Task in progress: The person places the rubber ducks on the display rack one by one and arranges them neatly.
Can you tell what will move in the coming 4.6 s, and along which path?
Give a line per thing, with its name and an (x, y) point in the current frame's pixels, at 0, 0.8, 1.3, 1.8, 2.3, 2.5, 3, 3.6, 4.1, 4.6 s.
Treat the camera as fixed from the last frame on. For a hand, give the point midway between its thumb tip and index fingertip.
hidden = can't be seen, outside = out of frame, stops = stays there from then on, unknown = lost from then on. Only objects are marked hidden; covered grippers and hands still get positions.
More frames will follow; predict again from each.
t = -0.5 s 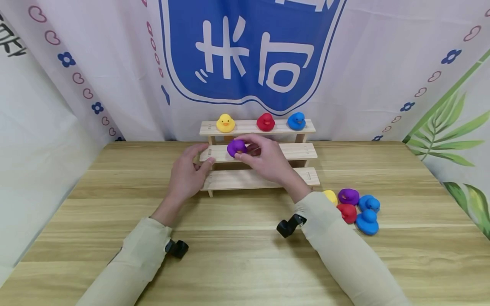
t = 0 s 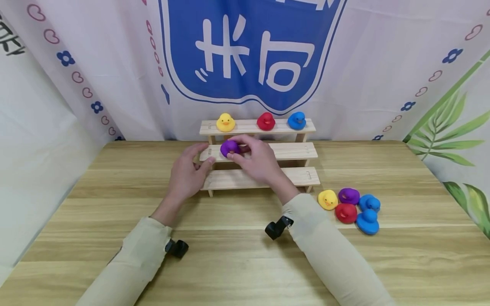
right hand: (222, 148) (225, 150) (245, 154) (282, 156) (308, 156) (316, 157) (330, 166) (338, 183) (337, 192) (335, 185)

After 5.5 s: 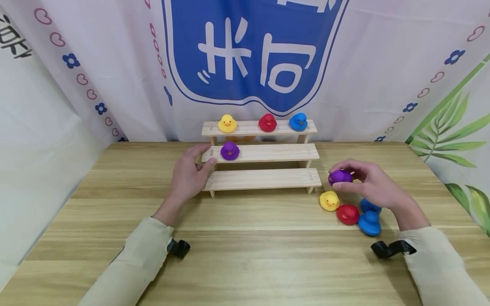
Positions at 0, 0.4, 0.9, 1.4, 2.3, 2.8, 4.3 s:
purple rubber duck: (340, 178) (324, 168) (299, 156) (277, 153) (269, 151) stops
right hand: (324, 177) (310, 167) (286, 157) (266, 153) (261, 148) (264, 147) (320, 165)

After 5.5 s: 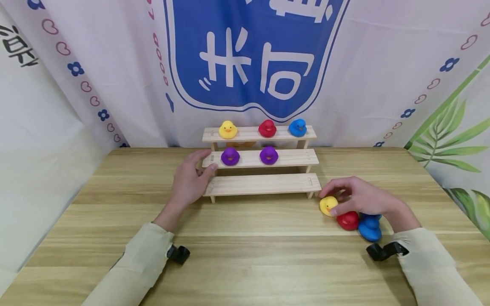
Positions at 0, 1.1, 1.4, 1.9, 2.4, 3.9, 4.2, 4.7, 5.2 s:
yellow rubber duck: (329, 206) (330, 198) (331, 194) (328, 182) (324, 167) (303, 155) stops
right hand: (317, 203) (317, 197) (318, 193) (318, 180) (314, 165) (296, 152) (296, 152) (308, 157) (327, 169)

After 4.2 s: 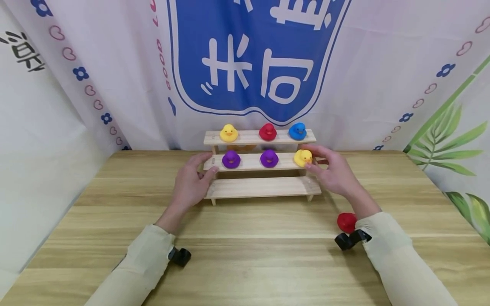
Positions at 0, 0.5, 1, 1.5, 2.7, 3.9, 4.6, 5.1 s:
blue rubber duck: (369, 214) (369, 214) (369, 214) (369, 214) (369, 214) (375, 211) (372, 208) (364, 194)
right hand: (296, 155) (307, 160) (326, 172) (343, 187) (358, 207) (364, 213) (361, 208) (355, 192)

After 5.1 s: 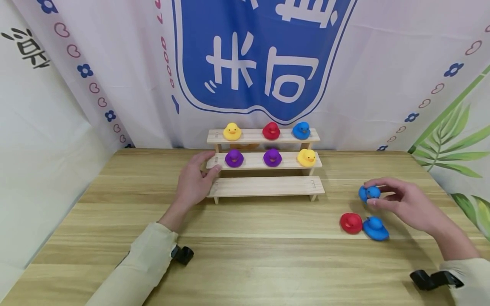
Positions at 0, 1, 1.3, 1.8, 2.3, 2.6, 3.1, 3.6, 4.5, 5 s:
blue rubber duck: (369, 195) (325, 181) (307, 180) (274, 183) (255, 187) (245, 189) (241, 186) (238, 185) stops
right hand: (359, 193) (314, 178) (296, 180) (265, 182) (246, 186) (237, 186) (232, 183) (229, 183) (238, 183) (278, 187)

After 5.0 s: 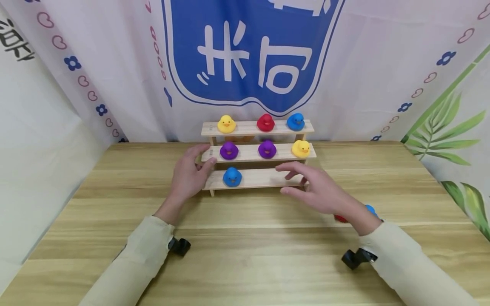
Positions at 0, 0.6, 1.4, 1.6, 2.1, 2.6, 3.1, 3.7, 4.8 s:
red rubber duck: (341, 218) (341, 218) (341, 218) (341, 218) (343, 209) (341, 207) (333, 196) (309, 185) (271, 179)
right hand: (272, 180) (310, 190) (325, 206) (326, 208) (326, 208) (327, 204) (320, 195) (302, 184) (265, 178)

